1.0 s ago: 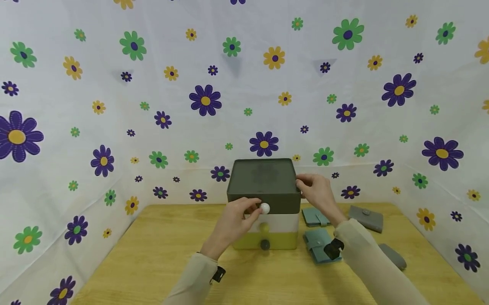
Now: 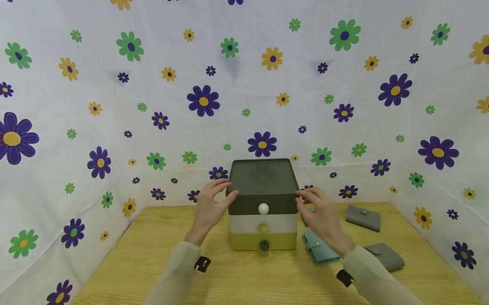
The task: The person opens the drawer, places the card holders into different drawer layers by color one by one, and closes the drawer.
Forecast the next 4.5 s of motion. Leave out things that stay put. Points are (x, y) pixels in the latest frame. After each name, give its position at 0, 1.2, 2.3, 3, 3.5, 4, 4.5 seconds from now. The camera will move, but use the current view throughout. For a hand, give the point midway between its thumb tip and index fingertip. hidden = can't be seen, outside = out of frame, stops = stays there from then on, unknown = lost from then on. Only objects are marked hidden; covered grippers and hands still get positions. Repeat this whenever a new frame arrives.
white drawer with yellow-green knob: (264, 224) (262, 223) (264, 229) (263, 236) (264, 241) stops
right hand: (285, 195) (253, 226) (254, 231) (255, 244) (255, 255) (255, 260) (258, 259)

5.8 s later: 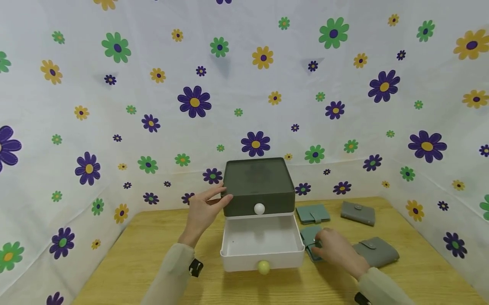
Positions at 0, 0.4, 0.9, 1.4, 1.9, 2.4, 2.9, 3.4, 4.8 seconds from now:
teal card holder: (314, 241) (314, 240) (313, 240) (314, 240) (318, 226) (320, 221) (312, 222) (297, 229) (255, 233)
right hand: (302, 241) (300, 244) (302, 244) (307, 244) (312, 232) (314, 225) (306, 226) (295, 233) (250, 231)

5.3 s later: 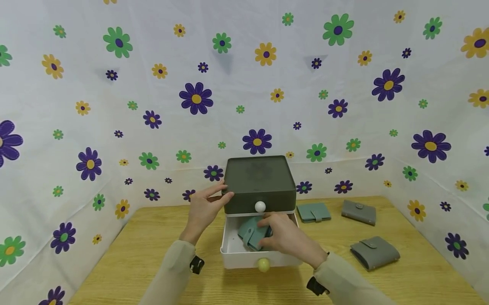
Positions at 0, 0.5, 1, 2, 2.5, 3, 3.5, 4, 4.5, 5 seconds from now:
teal card holder: (314, 212) (314, 212) (314, 212) (314, 212) (314, 212) (314, 212) (313, 213) (313, 212) (312, 218) (313, 226)
right hand: (249, 230) (247, 222) (256, 219) (296, 202) (301, 208) (306, 209) (307, 209) (308, 213) (306, 220) (309, 228)

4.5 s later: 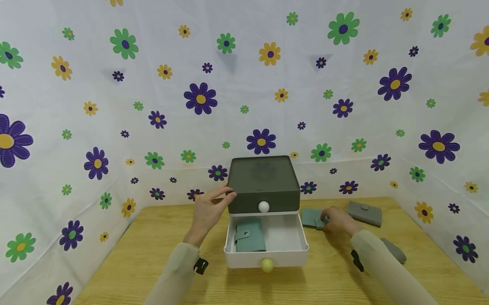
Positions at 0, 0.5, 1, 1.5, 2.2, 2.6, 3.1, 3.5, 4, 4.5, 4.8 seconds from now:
teal card holder: (316, 219) (317, 227) (319, 228) (318, 226) (324, 214) (324, 214) (323, 218) (310, 222) (291, 222) (282, 227) (274, 231)
right hand: (310, 220) (313, 229) (314, 230) (313, 226) (319, 217) (321, 218) (323, 220) (311, 222) (293, 224) (283, 226) (273, 228)

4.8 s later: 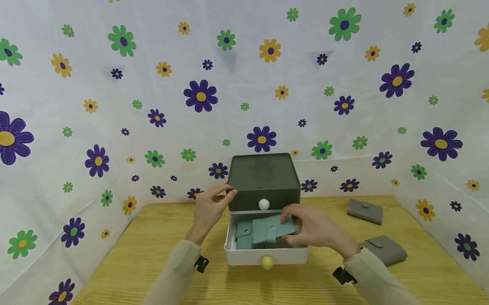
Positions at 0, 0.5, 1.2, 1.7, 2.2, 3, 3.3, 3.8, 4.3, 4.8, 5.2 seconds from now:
white drawer with yellow-green knob: (266, 247) (266, 247) (266, 247) (266, 247) (266, 247) (267, 244) (266, 238) (264, 232) (264, 228) (262, 223) (262, 220)
right hand: (273, 226) (270, 228) (272, 225) (263, 247) (260, 256) (258, 253) (258, 244) (256, 235) (256, 231) (255, 225) (255, 221)

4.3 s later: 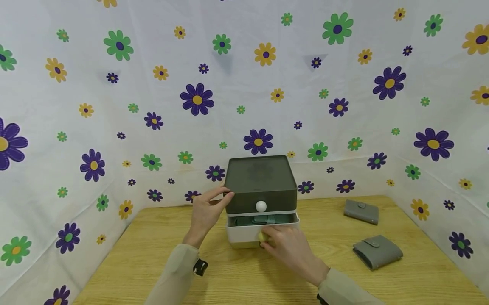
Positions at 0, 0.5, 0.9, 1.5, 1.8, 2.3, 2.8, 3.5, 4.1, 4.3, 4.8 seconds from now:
yellow-green drawer with dark knob: (251, 245) (251, 245) (251, 245) (251, 245) (251, 245) (259, 239) (260, 241) (261, 246) (261, 248) (261, 249) (263, 252)
right hand: (253, 233) (252, 227) (252, 223) (259, 227) (257, 236) (255, 239) (254, 241) (254, 250) (255, 256) (254, 257) (255, 262)

